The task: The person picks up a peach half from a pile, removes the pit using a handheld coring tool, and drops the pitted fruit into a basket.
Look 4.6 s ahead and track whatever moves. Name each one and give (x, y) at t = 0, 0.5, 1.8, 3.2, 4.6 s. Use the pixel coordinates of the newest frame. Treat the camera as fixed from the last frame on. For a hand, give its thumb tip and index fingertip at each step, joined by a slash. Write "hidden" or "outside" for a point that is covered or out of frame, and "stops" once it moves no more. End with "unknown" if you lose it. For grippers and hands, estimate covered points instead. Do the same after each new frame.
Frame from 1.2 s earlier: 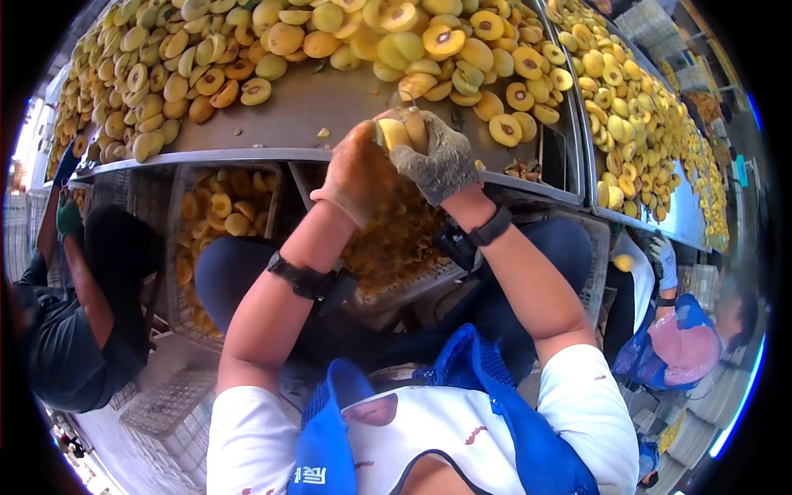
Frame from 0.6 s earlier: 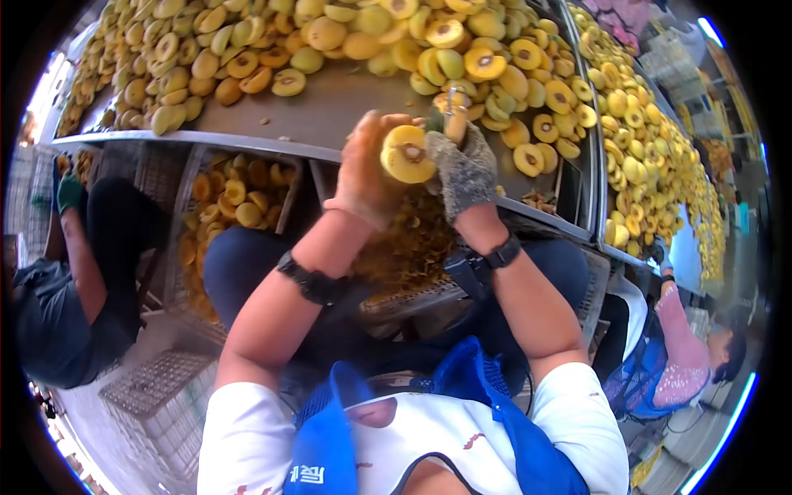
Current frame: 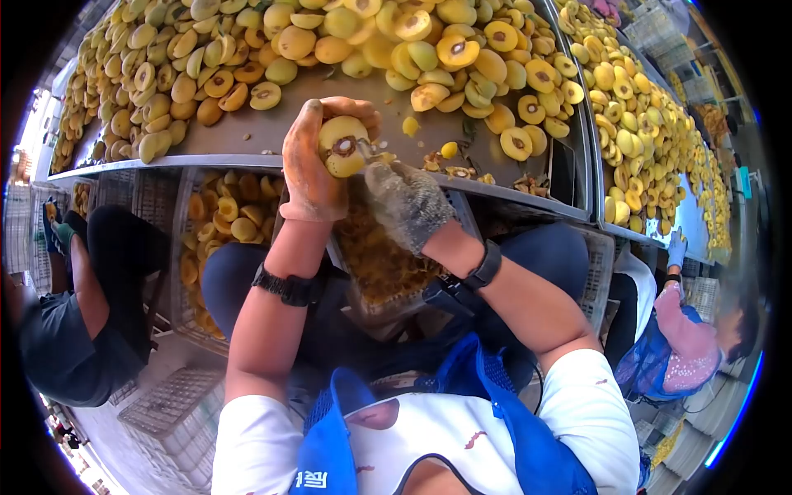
wooden-handled coring tool: (375, 157) (364, 159) (357, 179) (372, 204) (444, 150)
yellow peach half: (343, 146) (353, 154) (351, 168) (259, 131) hidden
yellow peach half: (516, 144) (516, 144) (516, 144) (516, 144) (408, 160)
left hand: (314, 103)/(348, 104) (355, 119)/(366, 123) (339, 114)/(355, 149) (228, 95)/(240, 102) (381, 140)/(409, 132)
right hand: (374, 183)/(367, 171) (356, 217)/(355, 174) (354, 201)/(342, 204) (375, 210)/(387, 242) (434, 160)/(430, 154)

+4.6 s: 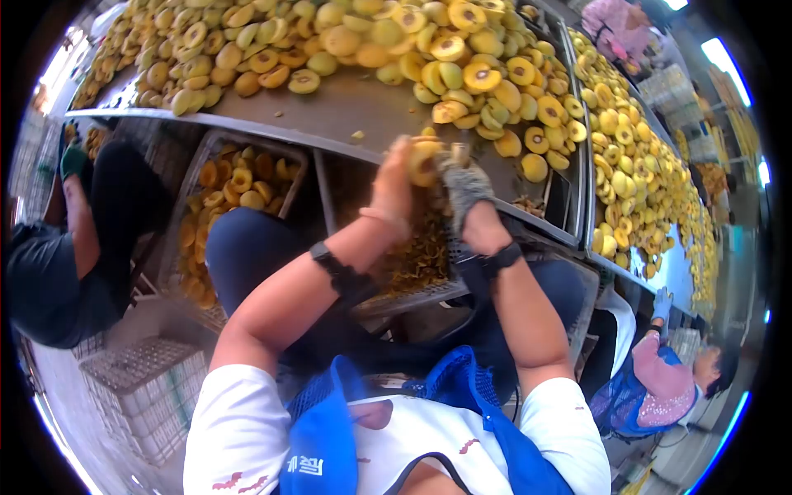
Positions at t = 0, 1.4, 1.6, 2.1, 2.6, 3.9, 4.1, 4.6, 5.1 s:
wooden-handled coring tool: (459, 155) (427, 176) (409, 228) (504, 138) (528, 139) (456, 139) (442, 139) (430, 143) (427, 216)
yellow peach half: (424, 161) (472, 137) (465, 102) hidden hidden hidden hidden hidden hidden
orange-yellow peach half: (507, 144) (507, 144) (507, 144) (505, 151) (504, 159) (440, 132) (425, 130) (422, 131) (417, 135)
left hand: (408, 135)/(432, 135) (435, 98)/(461, 129) (387, 61)/(397, 86) (346, 32)/(354, 52) (395, 83)/(417, 92) (450, 121)/(455, 113) (421, 98)/(443, 106) (428, 96)/(447, 113) (427, 99)/(434, 120)
right hand: (449, 161)/(446, 157) (439, 195)/(414, 192) (425, 239)/(409, 232) (494, 142)/(509, 126) (506, 142)/(530, 136) (450, 144)/(460, 145) (439, 146)/(448, 145) (433, 171)/(427, 141) (431, 217)/(430, 207)

